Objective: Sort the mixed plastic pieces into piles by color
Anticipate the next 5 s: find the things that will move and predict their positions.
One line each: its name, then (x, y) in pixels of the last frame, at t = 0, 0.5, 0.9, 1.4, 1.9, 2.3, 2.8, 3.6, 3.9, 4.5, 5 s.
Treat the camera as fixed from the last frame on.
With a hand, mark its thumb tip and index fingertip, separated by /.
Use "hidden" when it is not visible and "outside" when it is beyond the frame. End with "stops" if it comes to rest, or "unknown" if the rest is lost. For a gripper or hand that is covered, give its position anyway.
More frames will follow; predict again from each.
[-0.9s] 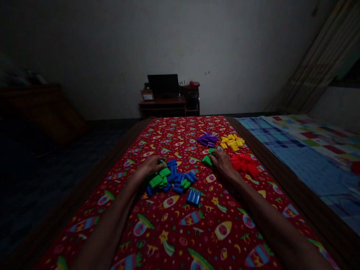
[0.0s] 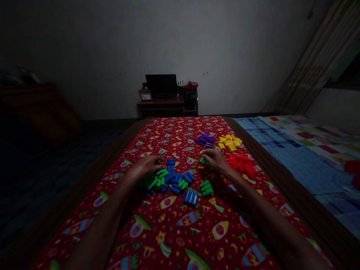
green plastic tube piece: (206, 187) (203, 186) (212, 158) hidden hidden hidden hidden hidden hidden hidden hidden
green plastic tube piece: (162, 173) (168, 166) (172, 161) (198, 152) (201, 155) hidden hidden hidden hidden hidden hidden
green plastic tube piece: (152, 183) (152, 183) (152, 183) (152, 183) (149, 179) (147, 177) (159, 189) hidden hidden hidden hidden
green plastic tube piece: hidden hidden hidden hidden hidden (153, 181) (154, 181) (155, 181) (163, 169) (204, 156) hidden
green plastic tube piece: hidden hidden hidden hidden hidden hidden hidden hidden hidden (156, 181) (183, 161)
right hand: (201, 158)/(198, 159) (207, 189)/(202, 183) (214, 154)/(209, 156) (212, 149)/(208, 147) (209, 148)/(204, 147) (191, 158)/(186, 158) (176, 176)/(170, 170) (195, 158)/(190, 157) (178, 174)/(173, 167) (211, 151)/(207, 152) (188, 163)/(183, 161)

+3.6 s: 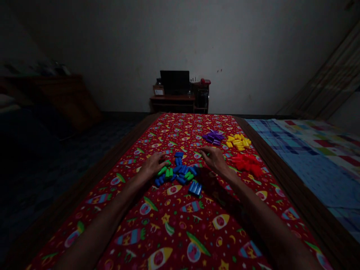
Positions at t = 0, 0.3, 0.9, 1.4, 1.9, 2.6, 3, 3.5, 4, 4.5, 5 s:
green plastic tube piece: (163, 170) (171, 159) (211, 153) hidden hidden hidden hidden hidden hidden hidden hidden
green plastic tube piece: hidden hidden (164, 171) (190, 154) (203, 158) stops
green plastic tube piece: (169, 173) (169, 173) (169, 173) (169, 173) (175, 170) (213, 146) hidden hidden hidden hidden hidden
green plastic tube piece: (189, 176) (189, 176) (189, 176) (189, 176) (189, 176) (191, 177) (189, 172) (187, 165) (215, 152) hidden hidden
blue plastic tube piece: (193, 171) (193, 171) (193, 171) (193, 171) (193, 171) (193, 171) (193, 171) (193, 171) (193, 171) (189, 167) (227, 176)
blue plastic tube piece: hidden hidden hidden hidden hidden hidden hidden hidden (162, 181) (177, 177) (177, 176)
left hand: (168, 162)/(167, 158) (174, 163)/(173, 160) (163, 174)/(167, 169) (178, 167)/(179, 157) (174, 175)/(176, 170) (190, 183)/(191, 178) (187, 173)/(188, 173) (184, 166)/(184, 167) (198, 196)/(205, 188) (174, 169)/(176, 160) (173, 170)/(177, 161)
right hand: (202, 152)/(197, 152) (185, 165)/(180, 159) (218, 148)/(214, 149) (195, 157)/(191, 154) (217, 146)/(215, 151) (216, 144)/(212, 144) (224, 150)/(222, 153) (195, 160)/(191, 159) (216, 157)/(213, 156) (186, 177)/(182, 166) (231, 176)/(226, 173)

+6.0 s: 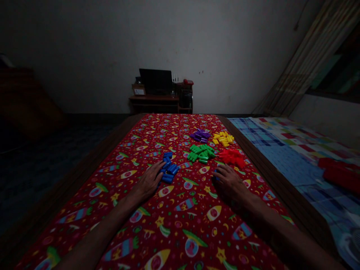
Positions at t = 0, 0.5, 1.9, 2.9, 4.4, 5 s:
blue plastic tube piece: (168, 178) (164, 179) (222, 173) (222, 173) hidden hidden
blue plastic tube piece: (173, 170) (173, 170) (180, 180) (214, 171) hidden hidden
blue plastic tube piece: (166, 166) hidden (163, 171) (172, 173) (173, 183) (171, 193)
blue plastic tube piece: (168, 156) (168, 156) (168, 156) (180, 169) (181, 181) (180, 183)
left hand: (162, 173)/(165, 163) (160, 173)/(164, 163) (161, 173)/(165, 163) (176, 163)/(179, 154) (180, 187)/(181, 175) (174, 203)/(178, 175)
right hand: (216, 179)/(210, 175) (167, 192)/(162, 186) (184, 181)/(177, 177) (192, 180)/(182, 171) (197, 185)/(188, 178) (209, 173)/(205, 173)

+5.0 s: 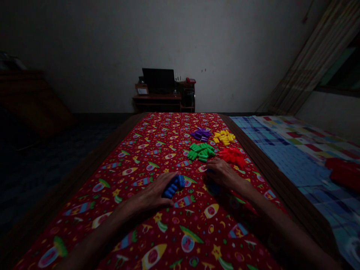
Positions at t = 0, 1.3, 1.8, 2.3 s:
blue plastic tube piece: (170, 191) (169, 191) (219, 172) (220, 173)
blue plastic tube piece: (179, 181) (177, 178) (178, 178) (196, 174)
left hand: (173, 200)/(178, 173) (179, 194)/(178, 168) (177, 181)/(181, 175) (196, 176)/(198, 170)
right hand: (208, 172)/(204, 171) (175, 199)/(168, 193) (218, 172)/(218, 168) (214, 193)/(213, 192)

